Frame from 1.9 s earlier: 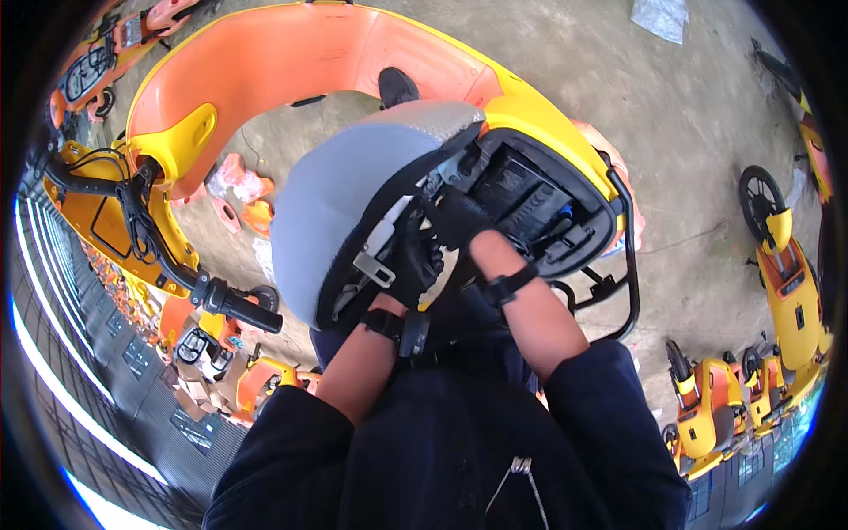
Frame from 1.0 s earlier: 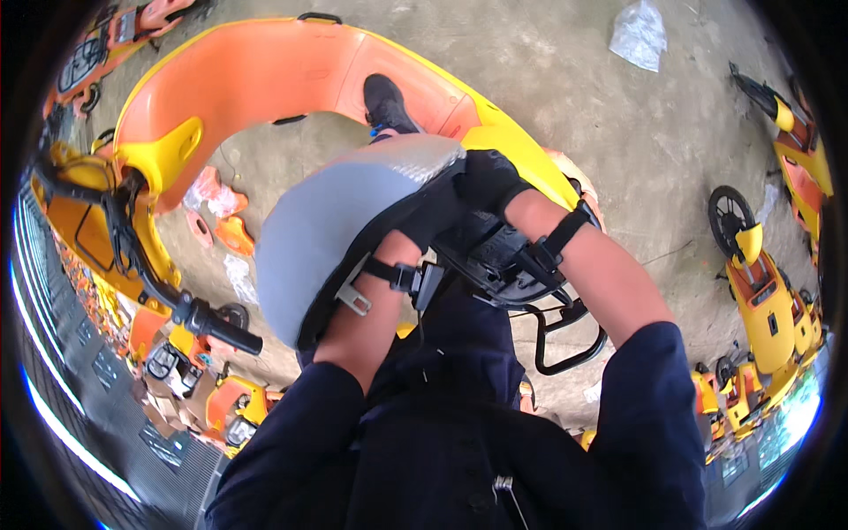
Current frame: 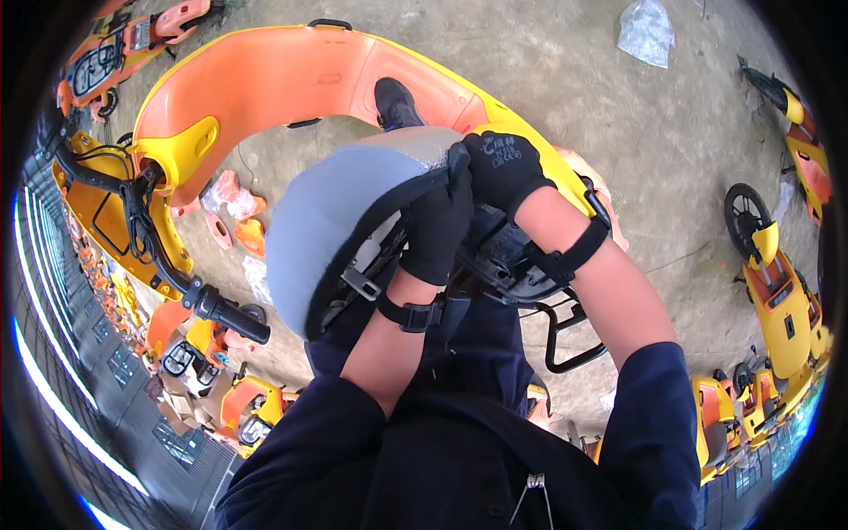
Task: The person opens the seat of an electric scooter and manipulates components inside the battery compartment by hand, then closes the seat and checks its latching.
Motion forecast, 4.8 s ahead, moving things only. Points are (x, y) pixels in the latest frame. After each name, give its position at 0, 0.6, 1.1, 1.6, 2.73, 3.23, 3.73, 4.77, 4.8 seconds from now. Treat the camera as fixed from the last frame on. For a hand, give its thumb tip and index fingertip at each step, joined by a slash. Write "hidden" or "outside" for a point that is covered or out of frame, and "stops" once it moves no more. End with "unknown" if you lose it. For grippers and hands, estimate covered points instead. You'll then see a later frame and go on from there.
scooter seat with gray and silver cover: (355, 219) (351, 195) (386, 176) (377, 185) (381, 171) (350, 209) (501, 233) (458, 257) (451, 256)
left hand: (466, 164)/(460, 163) (456, 291)/(460, 272) (382, 266)/(379, 257) (417, 240)/(419, 236) (404, 240)/(406, 231) (345, 276)/(341, 254) (419, 306)/(448, 297) (421, 321)/(398, 285) (420, 323)/(392, 286)
right hand: (467, 178)/(473, 161) (459, 157)/(467, 148) (424, 263)/(435, 245) (348, 278)/(372, 260) (343, 281)/(366, 244) (386, 271)/(400, 249) (600, 220)/(586, 219) (582, 208)/(565, 167) (576, 201)/(560, 159)

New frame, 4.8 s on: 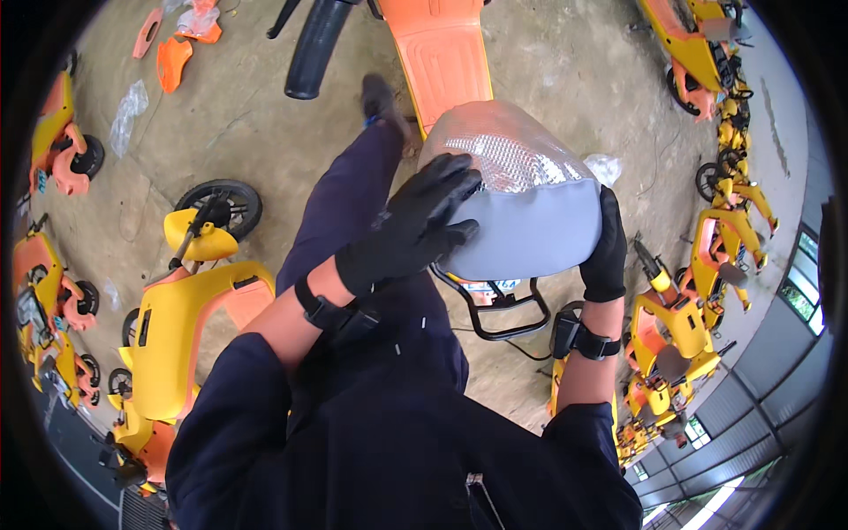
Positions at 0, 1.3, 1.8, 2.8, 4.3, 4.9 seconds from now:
scooter seat with gray and silver cover: (509, 192) (508, 111) (510, 118) (489, 97) (515, 112) (515, 113)
left hand: (464, 226)/(464, 177) (466, 85)/(478, 63) (451, 92)/(466, 83) (420, 169)/(403, 161) (488, 151)/(475, 87) (490, 141)/(506, 77)
right hand: (594, 216)/(599, 192) (632, 84)/(602, 79) (628, 70)/(601, 72) (603, 45)/(576, 57) (560, 155)/(560, 84) (532, 81)/(498, 67)

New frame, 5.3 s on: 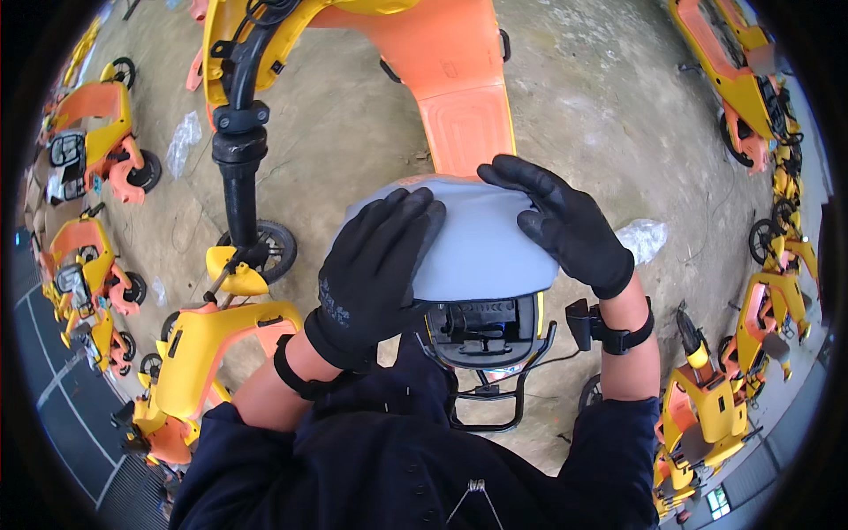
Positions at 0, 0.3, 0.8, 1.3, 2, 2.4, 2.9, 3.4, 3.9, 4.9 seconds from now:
scooter seat with gray and silver cover: (464, 238) (471, 228) (478, 213) (480, 210) (451, 223) (452, 221) (444, 219) (446, 214) (448, 217) (452, 193)
left hand: (429, 274)/(432, 207) (423, 272)/(429, 200) (421, 245)/(427, 179) (427, 244)/(446, 190) (458, 261)/(470, 200) (462, 262)/(475, 202) (458, 251)/(477, 222) (468, 245)/(464, 181) (460, 240)/(478, 193) (380, 209)/(369, 193)
right hand: (519, 222)/(506, 166) (515, 285)/(555, 182) (546, 237)/(557, 230) (535, 255)/(552, 240) (527, 246)/(535, 246) (525, 267)/(554, 255) (495, 256)/(528, 244) (528, 214)/(537, 214) (522, 265)/(531, 259) (406, 206)/(409, 207)

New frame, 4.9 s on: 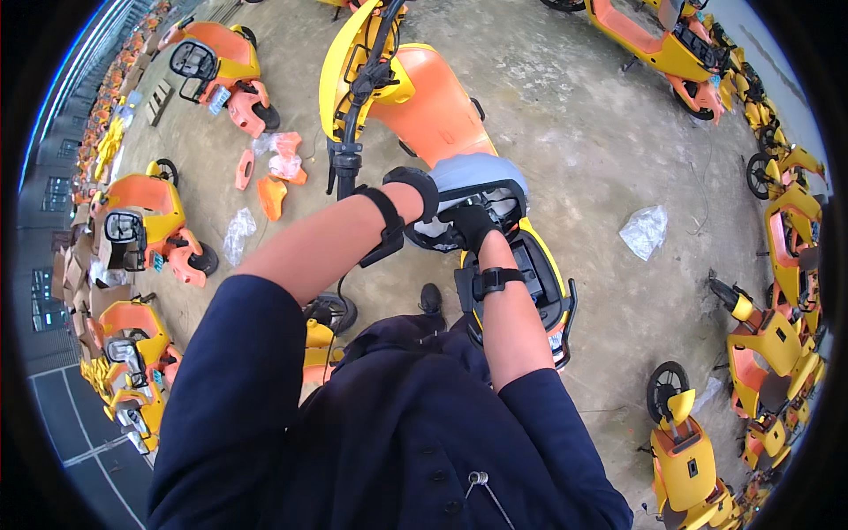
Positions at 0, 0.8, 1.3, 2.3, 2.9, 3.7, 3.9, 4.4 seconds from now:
scooter seat with gray and silver cover: (466, 196) (470, 200) (476, 200) (472, 214) (523, 292) (528, 285) (533, 284) (524, 289)
left hand: (425, 208)/(417, 204) (458, 239)/(446, 224) (501, 216)/(498, 203) (415, 220)/(416, 226) (465, 297)/(491, 301) (468, 299)/(487, 295) (470, 300)/(488, 306) (463, 310)/(489, 308)
right hand: (442, 214)/(444, 218) (442, 233)/(439, 224) (444, 213)/(444, 210) (467, 242)/(464, 238) (595, 301)/(580, 303) (609, 281)/(594, 281) (606, 284)/(604, 278) (599, 283)/(585, 285)

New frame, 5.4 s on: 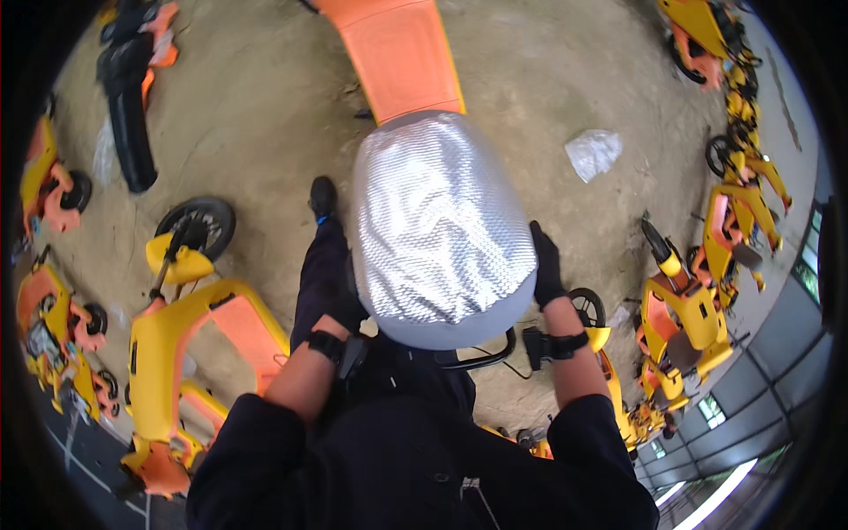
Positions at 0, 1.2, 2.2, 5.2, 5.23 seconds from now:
scooter seat with gray and silver cover: (443, 228) (437, 216) (433, 211) (402, 124) (404, 119)
left hand: (378, 246)/(391, 239) (389, 185)/(369, 165) (445, 275)/(450, 238) (311, 79)/(327, 66) (304, 71)/(321, 59)
right hand: (533, 237)/(530, 234) (460, 194)/(486, 147) (477, 276)/(510, 212) (523, 107)/(496, 103) (518, 101)/(490, 97)

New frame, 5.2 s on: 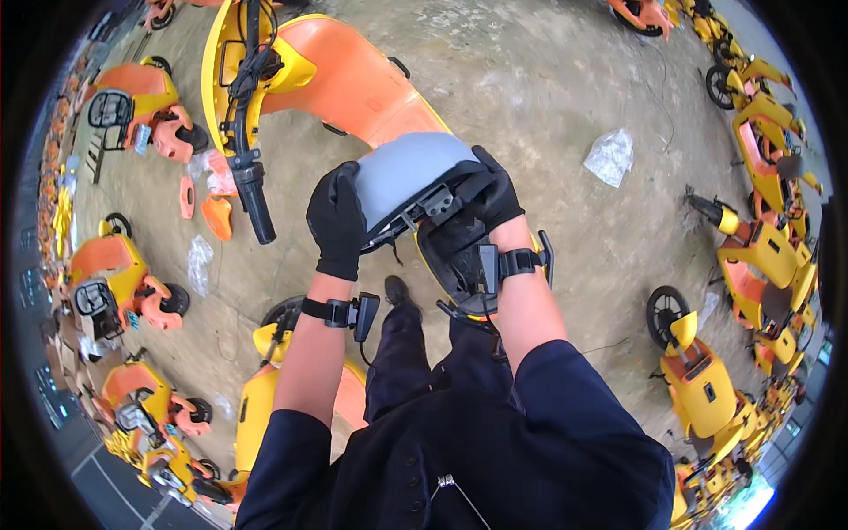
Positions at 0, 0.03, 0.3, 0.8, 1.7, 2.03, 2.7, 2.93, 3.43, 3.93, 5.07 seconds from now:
scooter seat with gray and silver cover: (411, 188) (412, 185) (416, 172) (401, 164) (399, 169) (398, 171) (404, 165) (407, 166) (403, 168) stops
left hand: (351, 177)/(358, 168) (346, 174)/(354, 166) (373, 149)/(366, 131) (384, 139)/(374, 117) (387, 141)/(371, 120) (388, 127)/(380, 124) (389, 146)/(372, 122) (405, 160)/(380, 120) (396, 160)/(376, 120) (381, 162)/(385, 115) (364, 181)/(344, 175)
right hand: (487, 149)/(467, 154) (484, 146)/(464, 152) (476, 135)/(454, 149) (463, 158)/(438, 169) (454, 109)/(425, 141) (432, 105)/(421, 143) (416, 148)/(410, 139) (476, 125)/(431, 140) (462, 138)/(457, 166) (448, 138)/(415, 158) (344, 185)/(351, 179)

